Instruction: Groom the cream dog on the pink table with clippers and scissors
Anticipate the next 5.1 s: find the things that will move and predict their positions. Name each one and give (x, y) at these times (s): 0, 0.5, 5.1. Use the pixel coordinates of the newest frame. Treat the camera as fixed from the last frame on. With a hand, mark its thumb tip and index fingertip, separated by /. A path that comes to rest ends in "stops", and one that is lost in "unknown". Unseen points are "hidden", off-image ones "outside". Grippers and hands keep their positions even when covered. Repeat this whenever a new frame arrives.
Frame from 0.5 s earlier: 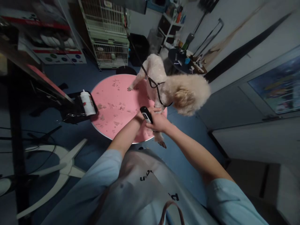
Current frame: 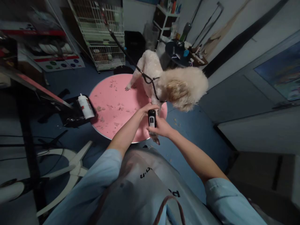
black and silver hair clippers: (152, 121) (160, 128) hidden
cream dog: (159, 80) (160, 81) (173, 67)
left hand: (160, 109)/(159, 108) (157, 107)/(156, 107) (196, 113)/(203, 116)
right hand: (149, 127)/(150, 119) (157, 131)/(156, 128) (168, 98)/(169, 101)

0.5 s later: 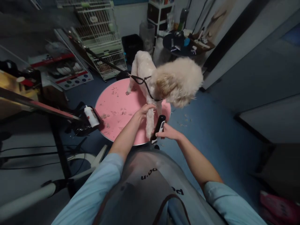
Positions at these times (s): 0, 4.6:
cream dog: (154, 80) (166, 62)
left hand: (156, 107)/(154, 107) (200, 107)/(209, 109)
right hand: (155, 132)/(155, 129) (168, 95)/(169, 98)

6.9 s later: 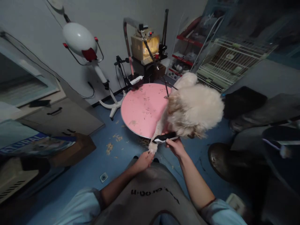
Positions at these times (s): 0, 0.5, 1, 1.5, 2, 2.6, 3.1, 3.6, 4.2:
black and silver hair clippers: (165, 137) (167, 103) (163, 103) (160, 104) (157, 111) (157, 113) (152, 128) (150, 131) (161, 115)
cream dog: (184, 103) (185, 98) (179, 100) (173, 99) (170, 100) (173, 101) (174, 104) (170, 104) (165, 100)
left hand: (155, 151)/(152, 160) (158, 155)/(159, 162) (159, 158)/(160, 163) (157, 162)/(158, 168) (155, 159)/(155, 166) (156, 159)/(158, 166) (157, 160)/(160, 166) (154, 157)/(157, 162) (148, 148)/(152, 158)
right hand: (166, 140)/(166, 137) (159, 108)/(165, 104) unknown

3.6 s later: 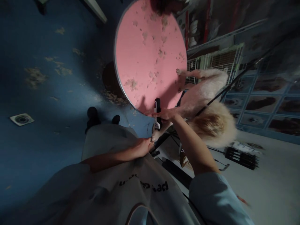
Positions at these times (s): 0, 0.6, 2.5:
black and silver hair clippers: (157, 114) (189, 113) (183, 117)
cream dog: (201, 105) (206, 102) (215, 109)
left hand: (153, 142)/(151, 144) (157, 138)/(152, 144) (165, 151)/(150, 153)
right hand: (150, 117)/(157, 116) (180, 114)/(180, 113) (183, 118)/(181, 114)

